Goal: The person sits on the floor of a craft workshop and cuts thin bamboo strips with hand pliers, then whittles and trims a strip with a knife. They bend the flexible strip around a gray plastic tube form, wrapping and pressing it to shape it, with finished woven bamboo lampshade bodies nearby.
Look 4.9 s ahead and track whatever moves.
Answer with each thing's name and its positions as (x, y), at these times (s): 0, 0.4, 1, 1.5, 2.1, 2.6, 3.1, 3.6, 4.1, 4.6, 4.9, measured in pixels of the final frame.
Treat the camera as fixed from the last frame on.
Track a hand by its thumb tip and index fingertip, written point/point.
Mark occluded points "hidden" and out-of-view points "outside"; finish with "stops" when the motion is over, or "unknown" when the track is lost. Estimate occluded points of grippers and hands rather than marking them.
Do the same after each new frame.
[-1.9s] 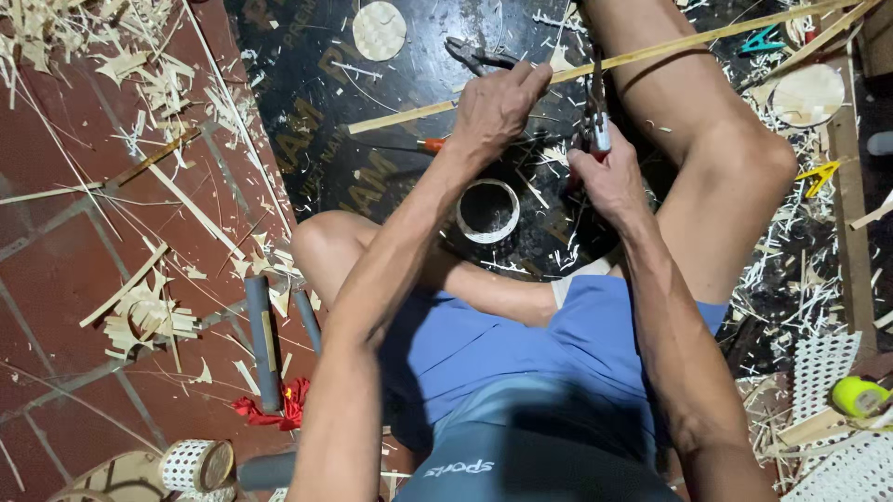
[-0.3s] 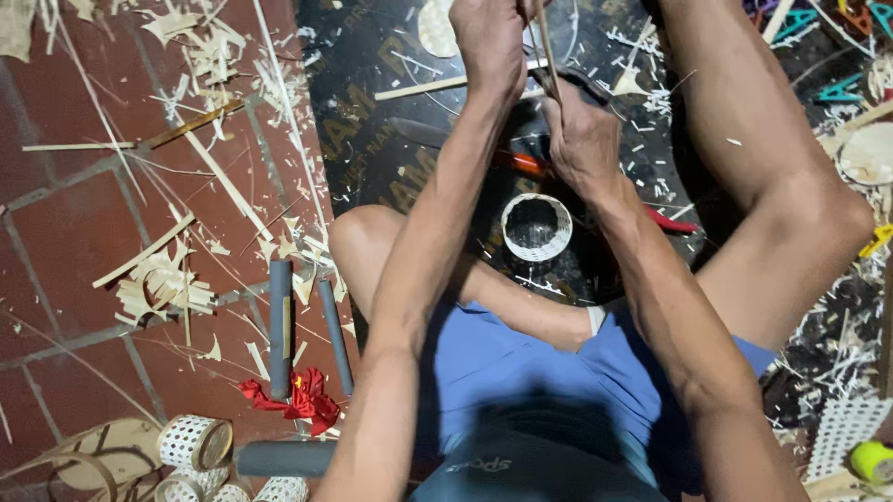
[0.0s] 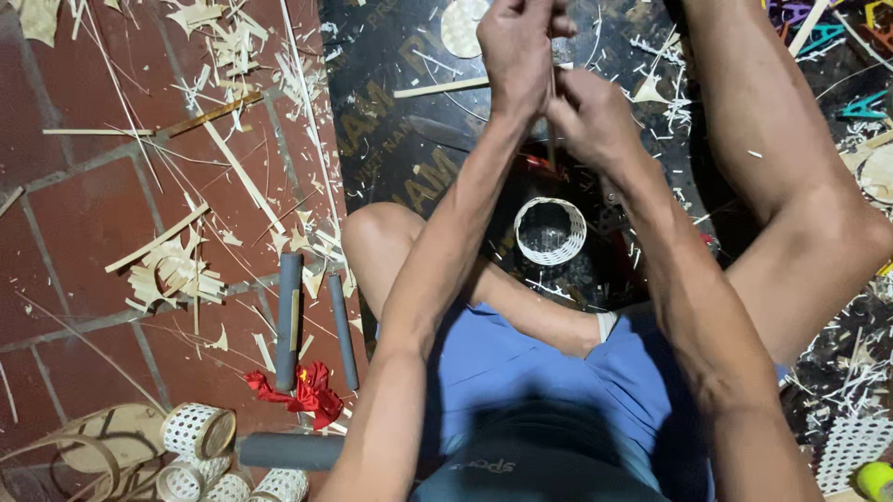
red-handled cutting pliers: (621, 223) (621, 223) (621, 223) (621, 223) (621, 215) (435, 221) (245, 196) (255, 192) (653, 176) (641, 237) (641, 237)
short bamboo measuring strip: (550, 98) (542, 82) (561, 56) (522, 59) (474, 62) (179, 223) (146, 267) (188, 249) (415, 102) (456, 56) (487, 19)
long bamboo strip: (550, 56) (558, 14) outside outside (645, 7) (281, 112) (211, 148) hidden hidden hidden hidden
left hand: outside (550, 55)/(545, 22) (580, 40)/(581, 4) outside (591, 32)/(592, 21) (268, 154)/(245, 133) (189, 178)/(190, 170) (220, 170)/(212, 165) (500, 63)/(503, 51) (507, 7)/outside (493, 18)/(492, 2)
right hand: (546, 100)/(550, 90) (511, 121)/(515, 99) (515, 107)/(519, 97) (538, 103)/(542, 83) (596, 234)/(610, 215) (541, 179)/(515, 141) (354, 200)/(348, 168) (329, 200)/(322, 170) (645, 204)/(675, 170) (609, 232)/(639, 212) outside

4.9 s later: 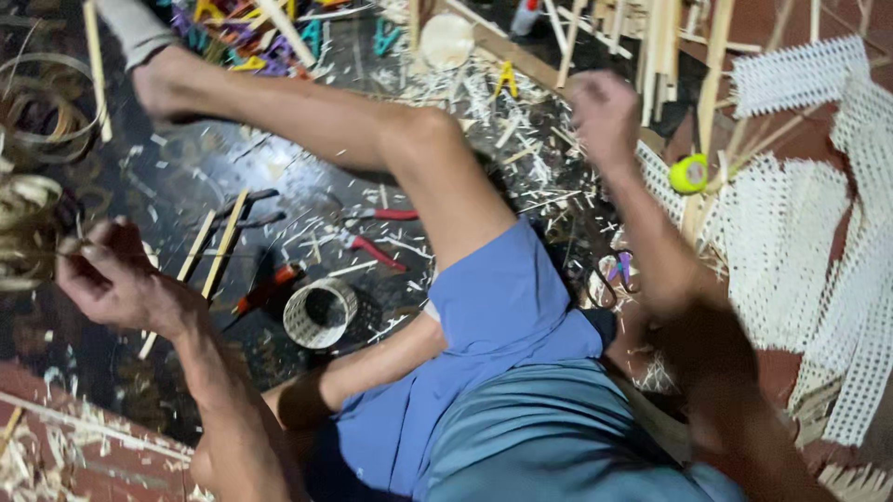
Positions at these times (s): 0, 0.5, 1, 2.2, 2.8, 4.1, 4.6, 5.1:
short bamboo measuring strip: (84, 247) (125, 281) (131, 285) (120, 273) (117, 194) (218, 230) hidden hidden
long bamboo strip: hidden hidden (682, 67) (578, 116) (268, 56) (223, 230) (220, 224) (180, 224)
left hand: (84, 243)/(74, 235) (83, 283)/(73, 274) (78, 295)/(69, 279) (123, 273)/(116, 259) (126, 185)/(107, 162) (123, 184)/(145, 185) unknown
right hand: (576, 88)/(571, 85) (660, 68)/(662, 75) (685, 54)/(677, 55) (564, 150)/(549, 137) (205, 128)/(195, 113) (146, 207)/(174, 208) (152, 217)/(170, 216) (166, 220)/(150, 223)

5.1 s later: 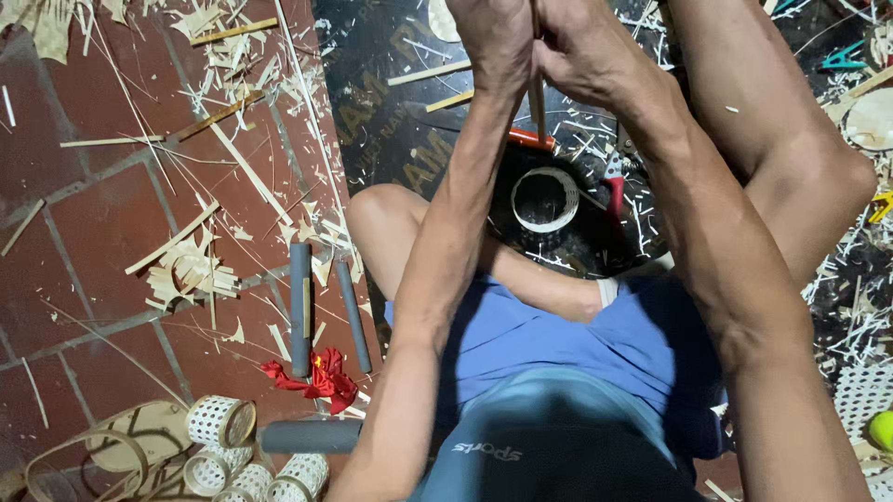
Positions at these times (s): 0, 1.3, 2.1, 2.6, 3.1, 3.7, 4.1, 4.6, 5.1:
red-handled cutting pliers: (614, 174) (614, 174) (619, 184) (673, 154) (649, 154) (631, 174) (586, 189) stops
short bamboo measuring strip: hidden hidden (498, 85) (499, 89) (509, 114) (497, 92) (500, 62) (508, 56) (480, 71)
long bamboo strip: (539, 56) (534, 35) (646, 46) (683, 58) (710, 99) (782, 86) (782, 86) (767, 70) (713, 107)
right hand: (538, 42)/(528, 32) (515, 80)/(508, 77) (595, 229)/(644, 172) (623, 192)/(627, 181) (609, 189)/(623, 154) (598, 200)/(626, 177) (683, 155)/(673, 154) (726, 103)/(730, 97) (676, 123)/(671, 120)

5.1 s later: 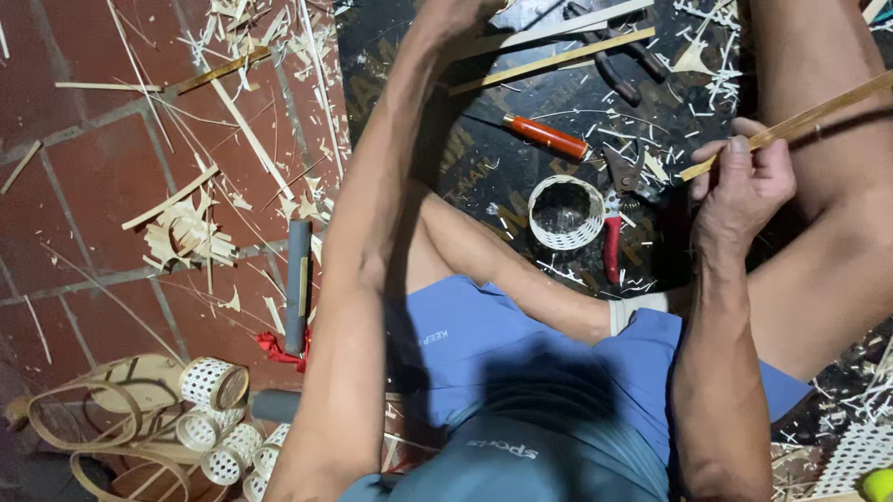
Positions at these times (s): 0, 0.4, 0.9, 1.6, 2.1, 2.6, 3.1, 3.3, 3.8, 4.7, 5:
red-handled cutting pliers: (618, 202) (618, 202) (618, 202) (618, 202) (618, 202) (618, 202) (631, 208) (679, 188) (711, 143) (653, 205) (650, 208)
short bamboo measuring strip: (519, 45) (493, 57) (610, 51) (654, 13) (616, 42) outside (532, 28) (510, 41) (526, 76) (529, 37) (528, 23)
long bamboo strip: (788, 127) (757, 90) (710, 39) outside outside outside outside (763, 3) (765, 54) outside outside
right hand: (737, 136)/(731, 130) (687, 139)/(694, 120) (656, 90)/(658, 65) (603, 76)/(614, 58) (558, 56)/(571, 38) (555, 87)/(563, 50) (616, 222)/(666, 170) (656, 199)/(677, 175) (648, 158)/(664, 147) (624, 223)/(682, 170) (623, 230)/(677, 175)

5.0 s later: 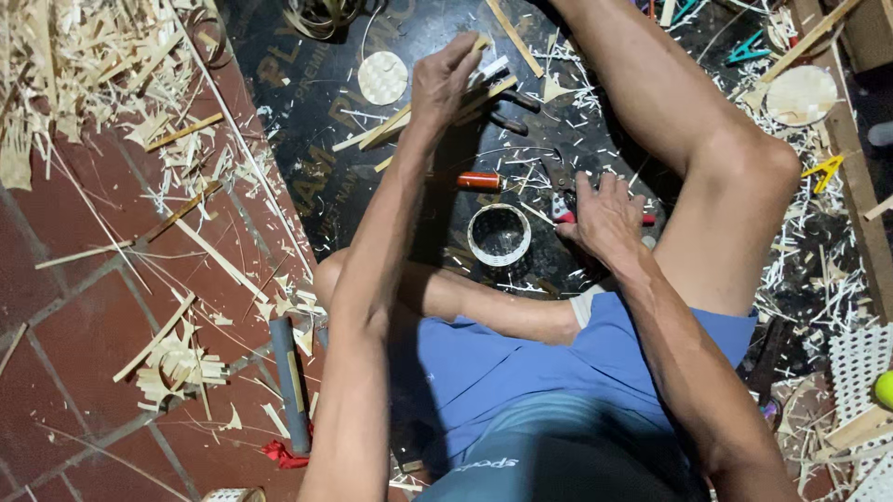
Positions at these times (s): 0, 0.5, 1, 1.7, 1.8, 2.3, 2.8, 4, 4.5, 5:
short bamboo measuring strip: (416, 100) (374, 143) (339, 166) (355, 150) (356, 152) (359, 143) (341, 136) hidden hidden (465, 106)
long bamboo strip: hidden hidden hidden hidden hidden outside outside (520, 104) (515, 129) (480, 69)
left hand: (483, 46)/(483, 25) (459, 105)/(447, 96) (401, 114)/(395, 110) (364, 151)/(356, 132) (365, 151)/(356, 134) (368, 143)/(363, 121) (352, 132)/(349, 110) unknown
right hand: (560, 234)/(583, 176) (568, 234)/(585, 202) outside outside outside outside outside (531, 143)/(531, 161) (507, 118)/(500, 121) (480, 88)/(473, 87)

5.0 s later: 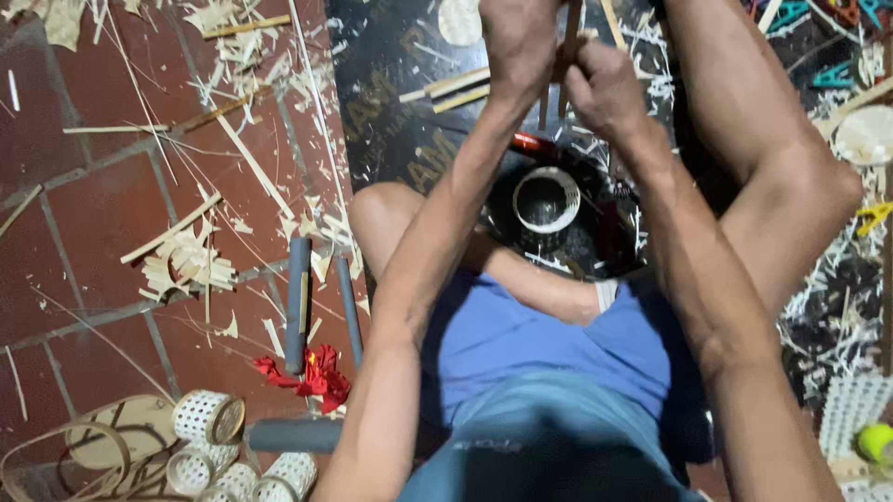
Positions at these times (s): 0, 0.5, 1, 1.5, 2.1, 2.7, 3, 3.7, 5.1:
red-handled cutting pliers: (608, 216) (608, 216) (608, 216) hidden hidden (609, 207) (650, 179) (637, 139) (603, 204)
short bamboo measuring strip: (546, 77) (534, 22) (533, 25) (553, 67) (608, 22) (496, 84) (507, 91) (515, 113) (455, 17)
long bamboo strip: (571, 42) outside outside outside outside (645, 47) (689, 60) (715, 80) (780, 39)
left hand: outside outside (561, 5)/outside (583, 40)/(572, 12) (624, 20)/outside (603, 57)/(603, 51) (608, 78)/(603, 72) (607, 107)/(610, 91) (459, 32)/(454, 18)
right hand: (564, 62)/(557, 60) (532, 85)/(540, 61) (525, 78)/(538, 65) (532, 98)/(539, 88) (515, 100)/(520, 71) (587, 249)/(636, 185) (630, 201)/(636, 192) (611, 166)/(622, 156) outside

